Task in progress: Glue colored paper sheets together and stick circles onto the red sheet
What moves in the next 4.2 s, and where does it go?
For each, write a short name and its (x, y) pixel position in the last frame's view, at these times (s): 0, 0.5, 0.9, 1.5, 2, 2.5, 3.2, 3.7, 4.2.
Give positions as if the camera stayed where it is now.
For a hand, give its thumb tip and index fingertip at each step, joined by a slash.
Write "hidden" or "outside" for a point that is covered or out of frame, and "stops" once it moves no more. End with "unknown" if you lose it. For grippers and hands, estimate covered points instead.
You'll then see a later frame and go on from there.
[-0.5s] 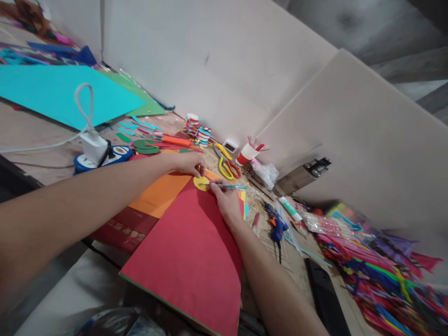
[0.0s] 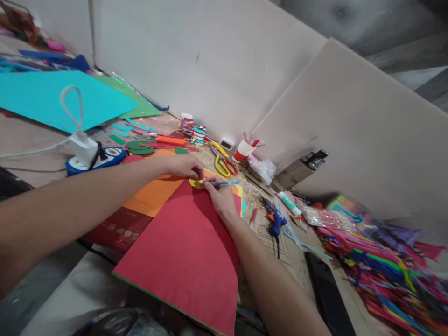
light blue pen: (223, 184) (214, 184) (212, 184) (220, 184) (225, 183) (230, 181) (224, 183) (232, 179) (218, 166)
left hand: (195, 177)/(201, 182) (192, 180)/(198, 182) (191, 179)/(197, 182) (193, 183)/(196, 190) (193, 183)/(200, 187) stops
right hand: (206, 181)/(204, 185) (197, 183)/(194, 183) (197, 183)/(194, 184) (204, 185)/(201, 188) (208, 185)/(206, 188) (214, 183)/(211, 186) (211, 184)/(208, 187) (216, 179)/(213, 182) (204, 168)/(203, 170)

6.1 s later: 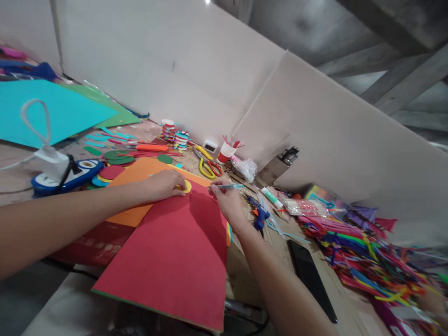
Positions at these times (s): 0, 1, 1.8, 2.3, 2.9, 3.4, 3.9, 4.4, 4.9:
light blue pen: (227, 187) (231, 197) (227, 198) (235, 196) (240, 198) (233, 199) (240, 197) (222, 202) (221, 201)
yellow circle template: (185, 187) (186, 186) (183, 184) (192, 191) (205, 196) stops
left hand: (186, 192)/(184, 193) (192, 188)/(194, 177) (184, 192)/(187, 181) (194, 198)/(198, 186) (199, 192)/(199, 192) (199, 197)/(200, 200) (199, 203)/(200, 204) (193, 176)/(192, 178) (196, 192)/(200, 194)
right hand: (212, 186)/(209, 187) (218, 192)/(216, 195) (214, 195)/(211, 197) (220, 192)/(218, 193) (224, 192)/(222, 193) (218, 196)/(215, 196) (227, 191)/(224, 190) (209, 200)/(206, 199) (209, 200)/(206, 200)

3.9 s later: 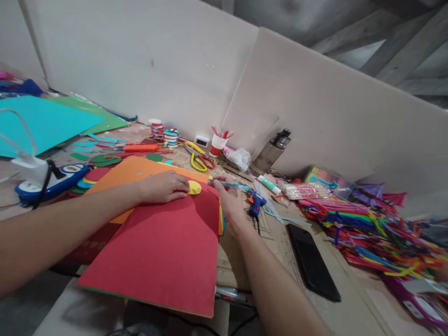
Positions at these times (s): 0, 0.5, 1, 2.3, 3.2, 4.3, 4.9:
light blue pen: (229, 185) (212, 192) (211, 191) (209, 170) (203, 169) (207, 168) (207, 167)
left hand: (188, 195)/(191, 197) (179, 169)/(181, 172) (184, 185)/(190, 187) (190, 207)/(194, 195) (192, 208)/(196, 194) (194, 205)/(192, 193) (194, 206)/(194, 191)
right hand: (215, 180)/(213, 180) (199, 191)/(196, 191) (198, 191)/(195, 191) (195, 173)/(193, 177) (190, 175)/(189, 179) (196, 173)/(194, 178) (196, 174)/(194, 178)

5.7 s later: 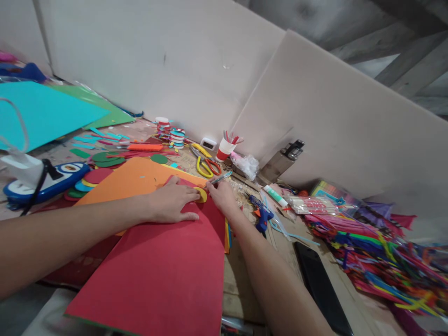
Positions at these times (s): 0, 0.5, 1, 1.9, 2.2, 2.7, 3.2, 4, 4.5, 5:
light blue pen: (221, 178) (222, 182) (222, 188) (217, 192) (214, 191) (220, 191) (213, 191) (210, 191) (217, 192) (223, 190)
yellow circle template: (200, 194) (201, 194) (200, 196) (198, 196) (197, 196) (195, 197) (193, 195) (191, 196) (195, 196) hidden
left hand: (201, 218)/(200, 204) (200, 218)/(202, 204) (198, 202)/(199, 202) (197, 198)/(190, 205) (198, 197)/(194, 202) (192, 189)/(191, 198) (195, 184)/(192, 193) (196, 188)/(193, 197) (193, 188)/(192, 196) unknown
right hand: (209, 183)/(206, 188) (211, 186)/(209, 192) (212, 191)/(211, 198) (205, 198)/(204, 203) (202, 197)/(201, 202) (202, 192)/(200, 198) (197, 194)/(195, 196) (195, 195)/(192, 196) (203, 198)/(200, 202) (204, 193)/(201, 197)

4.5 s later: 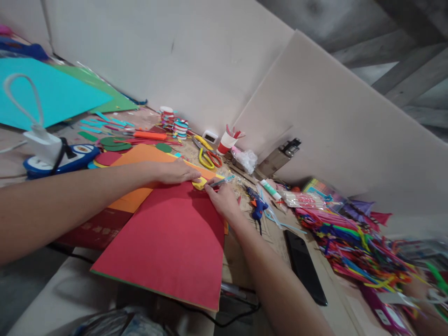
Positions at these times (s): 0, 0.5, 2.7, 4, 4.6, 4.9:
light blue pen: (220, 181) (226, 179) (224, 181) (223, 176) (215, 168) (214, 168)
right hand: (207, 185)/(204, 189) (208, 181)/(205, 185) (209, 181)/(207, 186) (209, 179)/(208, 186) (199, 174)/(199, 178) (198, 176)/(198, 179)

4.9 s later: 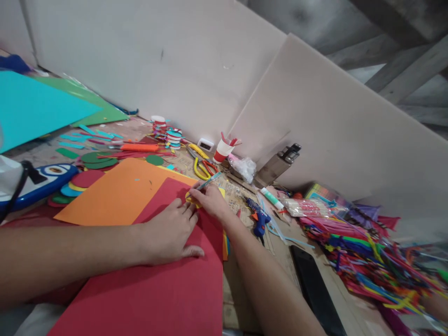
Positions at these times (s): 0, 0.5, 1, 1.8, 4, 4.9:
light blue pen: (209, 181) (206, 180) (207, 178) (210, 178) (236, 195) (230, 196)
left hand: (206, 252)/(201, 213) (206, 252)/(201, 212) (206, 251)/(198, 213) (206, 250)/(196, 215) (189, 211)/(181, 213) unknown
right hand: (191, 191)/(191, 195) (190, 189)/(191, 194) (191, 186)/(191, 191) (195, 183)/(194, 190) (220, 191)/(217, 192) (214, 195)/(212, 199)

